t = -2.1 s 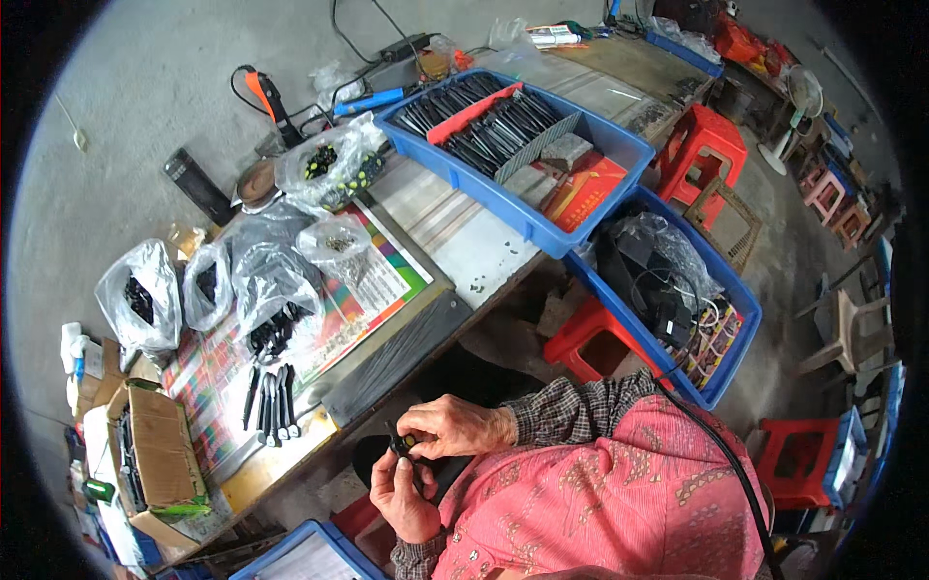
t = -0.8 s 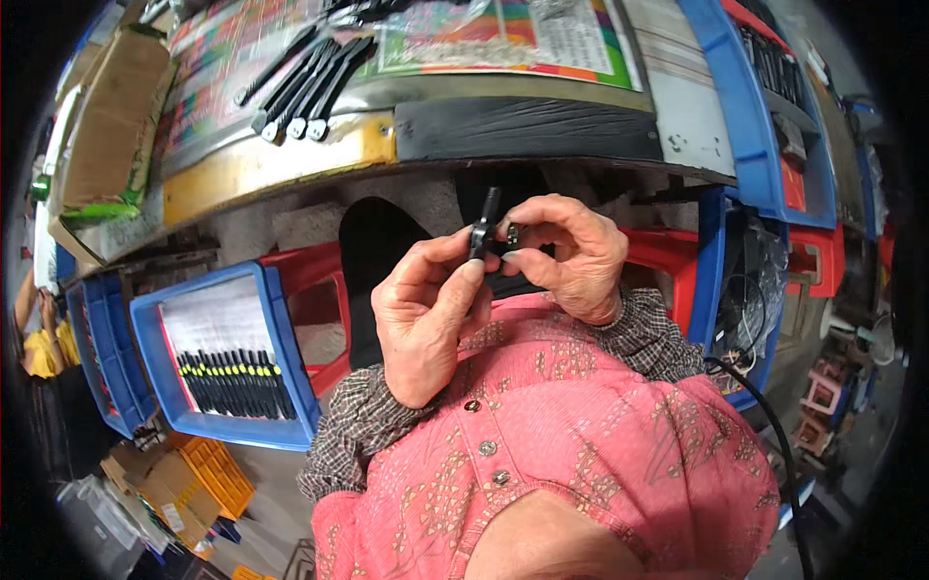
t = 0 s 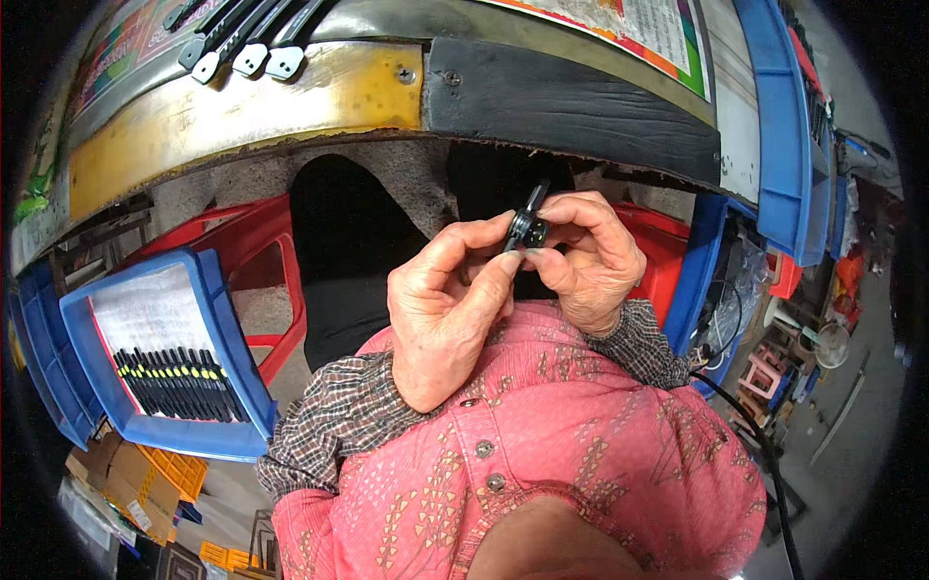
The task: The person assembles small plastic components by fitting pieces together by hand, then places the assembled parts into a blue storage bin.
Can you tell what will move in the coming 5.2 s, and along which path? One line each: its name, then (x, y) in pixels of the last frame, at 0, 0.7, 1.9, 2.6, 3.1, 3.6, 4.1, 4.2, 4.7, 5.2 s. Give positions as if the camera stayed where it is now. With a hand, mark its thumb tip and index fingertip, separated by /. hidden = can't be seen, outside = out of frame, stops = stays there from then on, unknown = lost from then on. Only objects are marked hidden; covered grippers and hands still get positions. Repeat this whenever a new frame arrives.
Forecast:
black drawing compass: (518, 231) (518, 229) (507, 236) (507, 242) (508, 244) (504, 246) (499, 255) (495, 258) (484, 268) (471, 282)
left hand: (511, 262)/(512, 224) (506, 265)/(509, 221) (494, 276)/(494, 230) (496, 281)/(498, 234) (497, 281)/(500, 241) (495, 284)/(495, 241) (492, 288)/(495, 246) (487, 293)/(490, 247) (475, 304)/(475, 259) (464, 321)/(463, 270)
right hand: (524, 248)/(543, 210) (520, 248)/(543, 213) (507, 242)/(527, 224) (508, 243)/(525, 246) (508, 237)/(530, 250) (498, 254)/(527, 231) (520, 242)/(522, 227) (507, 276)/(505, 212) (496, 252)/(520, 167) (471, 289)/(501, 203)

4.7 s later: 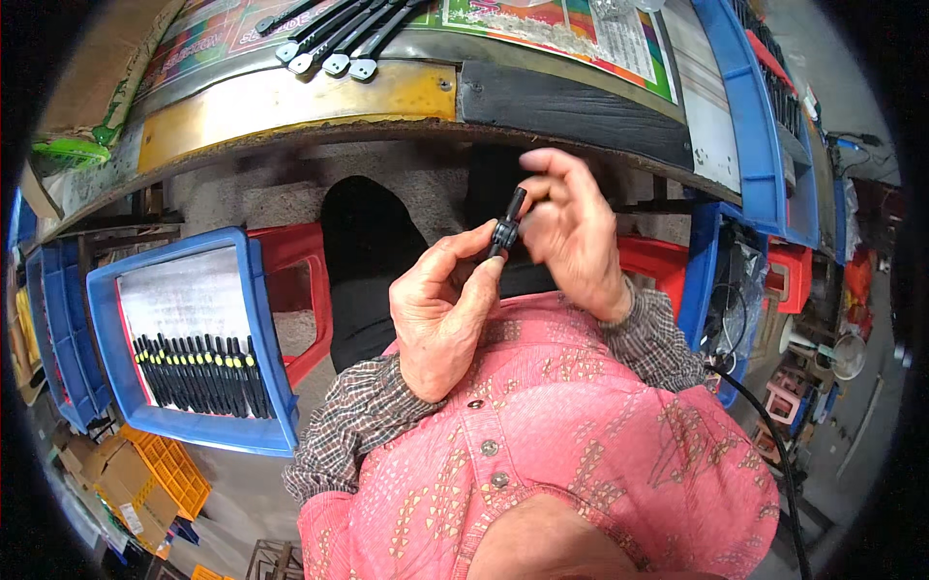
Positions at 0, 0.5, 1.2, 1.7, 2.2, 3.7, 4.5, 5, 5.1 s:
black drawing compass: (502, 236) (492, 244) (484, 243) (496, 235) (467, 241) (439, 256) (390, 289) (364, 291) (364, 292)
left hand: (495, 267)/(495, 229) (486, 278)/(485, 234) (479, 278)/(475, 236) (486, 273)/(484, 235) (465, 275)/(461, 238) (440, 292)/(432, 257) (374, 282)/(385, 248) (345, 283)/(351, 250) (347, 282)/(351, 251)
right hand: (511, 216)/(527, 161) (492, 249)/(514, 185) (478, 253)/(510, 236) (489, 238)/(507, 230) (469, 247)/(487, 227) (433, 257)/(460, 245) (428, 256)/(449, 246) (425, 262)/(445, 253) (424, 262)/(442, 256)

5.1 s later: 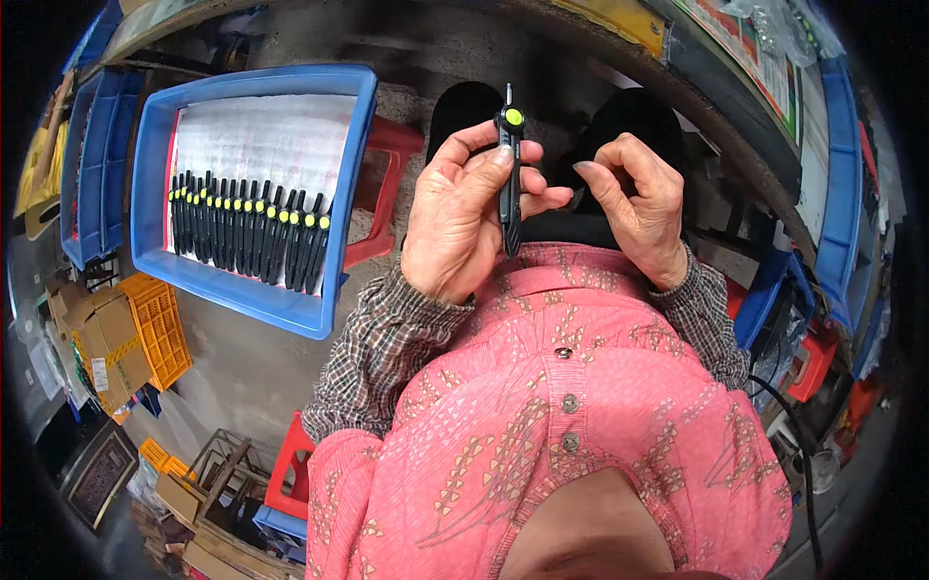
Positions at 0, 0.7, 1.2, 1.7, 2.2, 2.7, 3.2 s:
black drawing compass: (509, 171) (503, 169) (502, 167) (506, 148) (508, 168) (526, 181) (569, 191)
left hand: (502, 151)/(510, 128) (497, 148)/(501, 128) (496, 143)/(499, 125) (521, 146)/(511, 131) (516, 149)/(503, 143) (504, 180)/(495, 170) (554, 213)/(553, 200)
right hand: (580, 168)/(599, 170) (572, 171)/(590, 170) (566, 177)/(583, 174) (530, 241)/(551, 201) (556, 207)/(566, 190) (573, 189)/(571, 170) (583, 193)/(577, 178)

